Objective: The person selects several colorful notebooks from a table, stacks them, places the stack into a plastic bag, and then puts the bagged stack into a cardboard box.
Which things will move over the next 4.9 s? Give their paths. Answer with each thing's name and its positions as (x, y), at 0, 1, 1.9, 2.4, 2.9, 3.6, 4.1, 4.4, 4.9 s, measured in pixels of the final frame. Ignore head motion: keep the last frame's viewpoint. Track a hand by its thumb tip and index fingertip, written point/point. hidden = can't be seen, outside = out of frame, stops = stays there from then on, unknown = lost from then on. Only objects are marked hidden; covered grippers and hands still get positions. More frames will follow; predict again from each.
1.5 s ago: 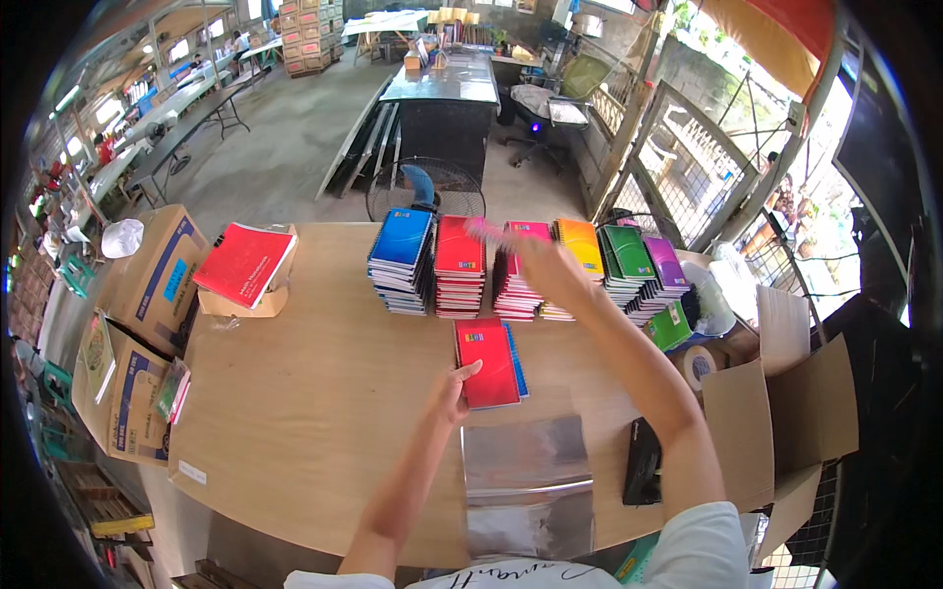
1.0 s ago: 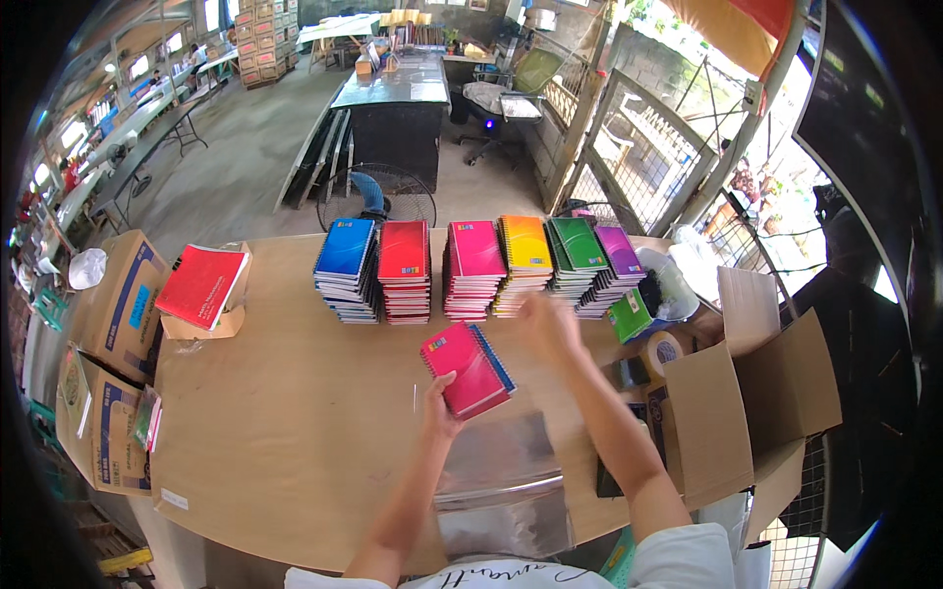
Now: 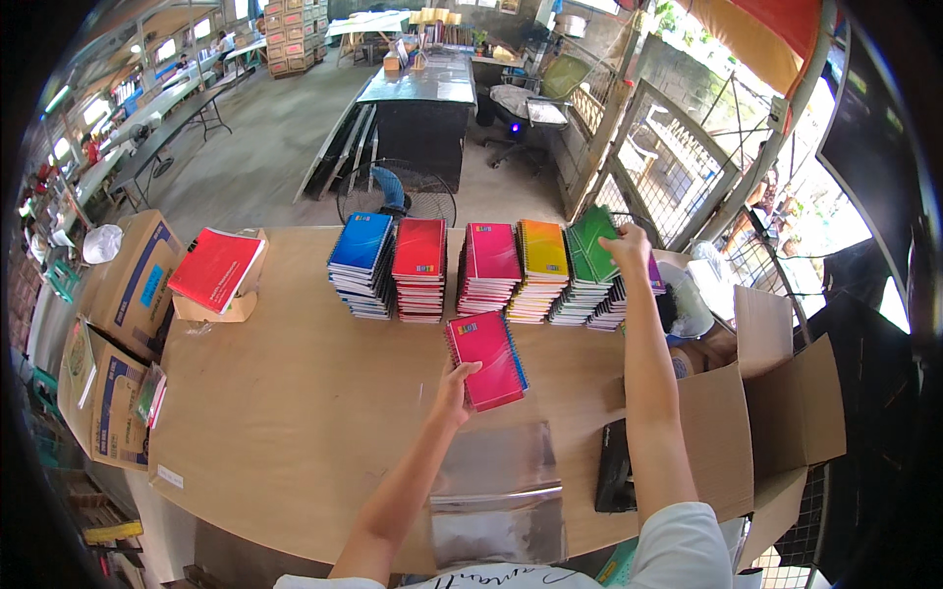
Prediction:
stack of colorful notebooks: (488, 361) (506, 386) (533, 437) (501, 403) (474, 380) (457, 399) (448, 407) (458, 389) (468, 381)
green spiral notebook: (594, 241) (502, 383) (538, 400) (488, 370) (456, 358) (427, 373) (418, 379) (428, 361) (442, 354)
pink spiral notebook: (492, 250) (492, 250) (519, 462) (507, 430) (509, 413) (502, 235) (493, 256) stops
yellow spiral notebook: (544, 249) (544, 249) (544, 249) (544, 249) (544, 249) (544, 249) (544, 249) (535, 238) (525, 306)
left hand: (476, 365)/(471, 346) (495, 394)/(503, 386) (518, 435)/(526, 436) (498, 401)/(499, 389) (459, 379)/(472, 375) (444, 403)/(454, 394) (436, 412)/(446, 402) (452, 394)/(449, 382) (458, 377)/(466, 371)
right hand: (600, 244)/(614, 233) (501, 280)/(494, 252) (576, 324)/(573, 309) (520, 382)/(544, 350) (518, 414)/(532, 393) (506, 225)/(508, 212) (545, 223)/(550, 214) (511, 242)/(534, 239) (506, 367)/(499, 348)

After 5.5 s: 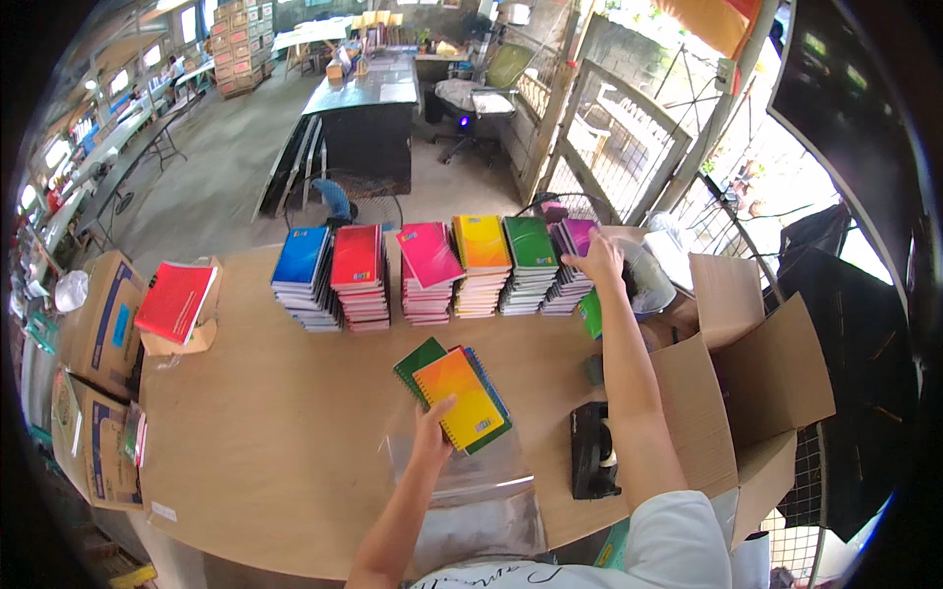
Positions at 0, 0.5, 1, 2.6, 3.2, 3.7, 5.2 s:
stack of colorful notebooks: (455, 395) (454, 413) (514, 516) (484, 484) (473, 489) (468, 487) (471, 495)
green spiral notebook: (418, 362) (417, 381) hidden hidden hidden hidden hidden
yellow spiral notebook: (461, 399) (456, 422) hidden hidden hidden hidden hidden
purple spiral notebook: (585, 240) (491, 358) hidden hidden hidden hidden hidden
left hand: (455, 398)/(452, 382) (447, 410)/(451, 398) (484, 528)/(504, 489) (432, 517)/(403, 455) (429, 512)/(395, 466) (453, 544)/(449, 530) (498, 543)/(495, 513)
right hand: (578, 250)/(598, 242) (533, 376)/(521, 369) (545, 510)/(505, 499) (458, 496)/(461, 458) (453, 489)/(459, 452) (496, 549)/(498, 541) (473, 434)/(475, 434)

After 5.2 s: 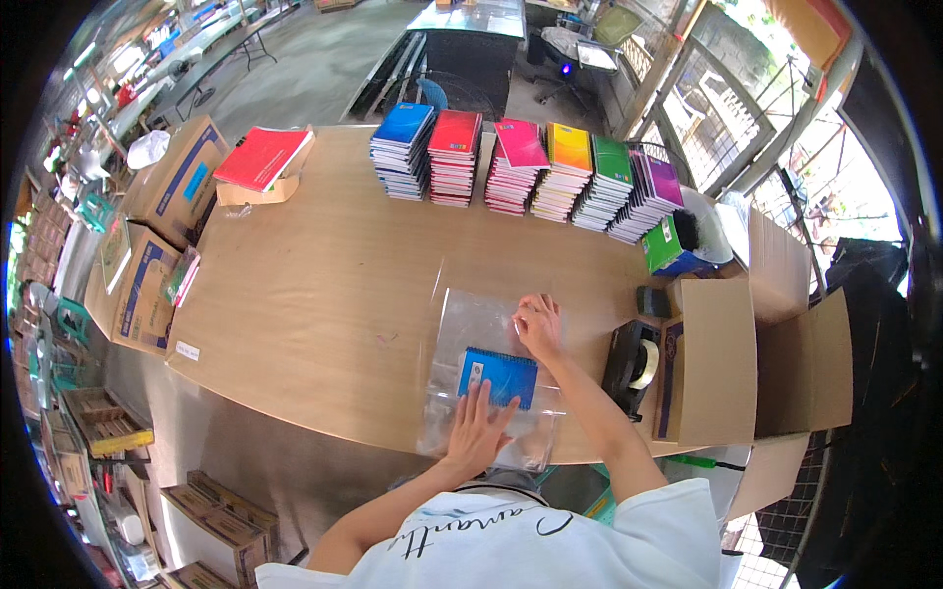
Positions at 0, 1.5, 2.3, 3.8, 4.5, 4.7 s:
stack of colorful notebooks: (498, 378) (498, 370) (501, 377) (500, 377) (511, 391) (512, 395)
clear plastic bag: (494, 375) (498, 377) (501, 378) (500, 379) (505, 391) (509, 392)
left hand: (509, 437)/(517, 400) (489, 412)/(491, 376) (487, 408)/(496, 385) (475, 436)/(471, 420) (480, 423)/(462, 385) (465, 408)/(486, 390)
right hand: (516, 321)/(518, 321) (501, 396)/(502, 377) (550, 393)/(543, 376) (505, 377)/(531, 323) (554, 419)/(558, 386) (552, 407)/(542, 393)

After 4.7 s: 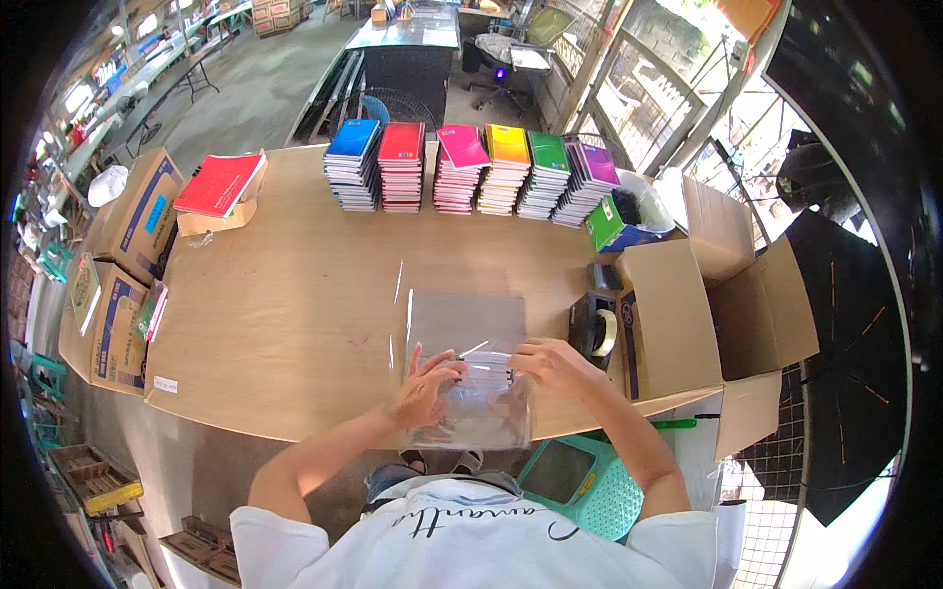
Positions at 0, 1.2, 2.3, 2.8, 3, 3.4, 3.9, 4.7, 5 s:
left hand: (441, 398)/(458, 375) (481, 378)/(482, 362) (479, 387)/(481, 375) (469, 403)/(459, 343) (471, 403)/(462, 356) (462, 384)/(457, 312) (473, 403)/(455, 369) (482, 403)/(483, 376) (490, 401)/(488, 381)
right hand: (522, 381)/(510, 368) (499, 374)/(488, 369) (494, 387)/(494, 400) (504, 397)/(517, 361) (488, 400)/(512, 363) (561, 399)/(569, 351) (520, 412)/(531, 365) (485, 381)/(514, 317) (490, 373)/(511, 323)

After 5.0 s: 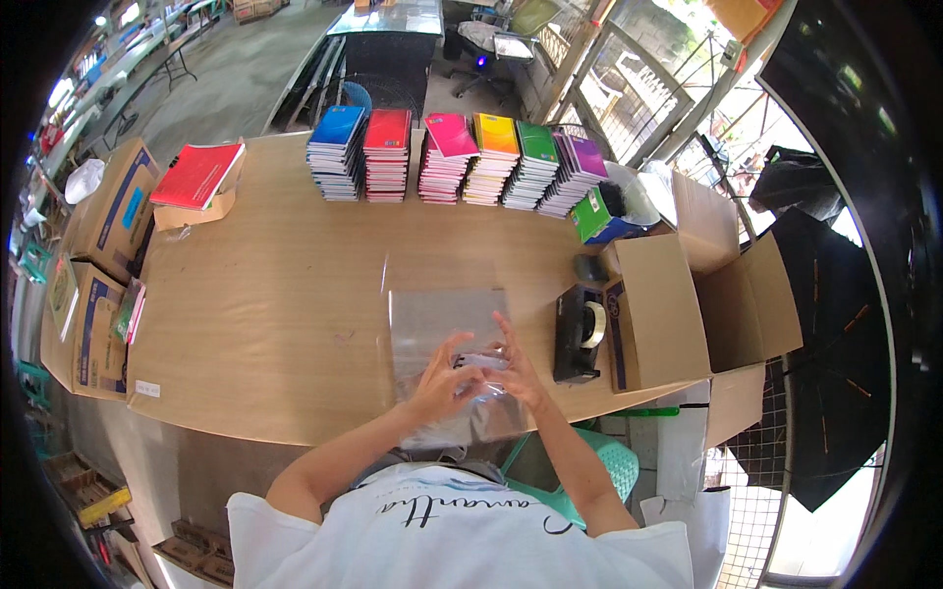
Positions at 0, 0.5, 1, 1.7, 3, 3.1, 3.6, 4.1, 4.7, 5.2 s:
stack of colorful notebooks: (480, 374) (477, 373) (488, 377) (488, 377) (691, 342) (673, 353) hidden hidden hidden hidden
clear plastic bag: (480, 371) (479, 370) (491, 376) (489, 374) (691, 342) (673, 353) hidden hidden hidden hidden
left hand: (482, 396)/(479, 375) (481, 379)/(479, 360) (481, 384)/(477, 379) (481, 386)/(473, 386) (431, 392)/(428, 358) (414, 379)/(412, 356) (447, 393)/(435, 363) (344, 171)/(331, 167) (332, 134)/(314, 130) (325, 136)/(320, 130)
right hand: (480, 367)/(500, 315) (483, 380)/(480, 371) (593, 363)/(594, 367) (502, 386)/(502, 398) (696, 341)/(689, 340) (677, 350)/(664, 352) (679, 349)/(675, 337) (562, 328)/(546, 303) (434, 163)/(449, 137) (406, 131)/(422, 128)

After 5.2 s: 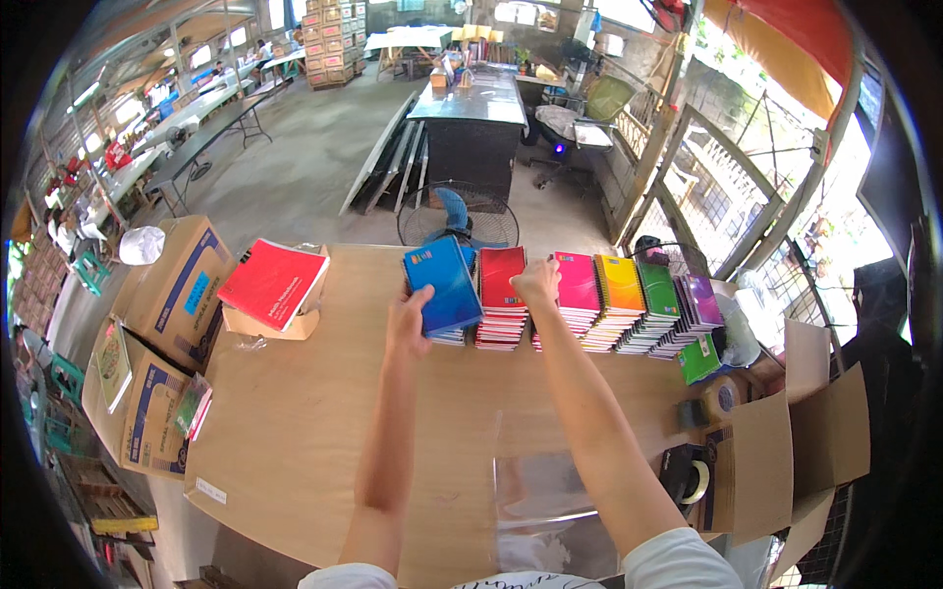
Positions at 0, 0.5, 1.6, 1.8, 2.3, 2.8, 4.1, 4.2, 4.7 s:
stack of colorful notebooks: (442, 286) (517, 409) (550, 402) (579, 424) (538, 400) (553, 395) (587, 432) (581, 431) (581, 473)
pink spiral notebook: (576, 281) (576, 281) (576, 281) (576, 281) (569, 282) (546, 389) hidden hidden hidden
red spiral notebook: (502, 277) (523, 409) (548, 402) hidden hidden hidden hidden hidden hidden
green spiral notebook: (659, 290) (659, 290) (617, 366) (573, 423) (533, 397) hidden hidden hidden hidden
yellow spiral notebook: (620, 283) (620, 283) (620, 283) (620, 283) (620, 283) (620, 283) (577, 434) (573, 433) hidden
purple spiral notebook: (703, 302) (703, 302) (703, 302) (703, 302) (703, 302) (703, 302) (696, 294) (720, 289) (582, 476)
left hand: (430, 286)/(421, 272) (481, 386)/(500, 378) (543, 401)/(543, 394) (557, 405)/(573, 403) (533, 401)/(531, 392) (517, 404)/(540, 396) (575, 433)/(581, 424) (570, 429)/(576, 423) (580, 483)/(575, 458)
right hand: (517, 274)/(533, 269) (511, 388)/(492, 375) (638, 365)/(615, 338) (575, 410)/(551, 394) (542, 291)/(548, 284) (549, 428)/(540, 405) (712, 305)/(725, 312) (729, 301)/(734, 303) (627, 478)/(631, 468)

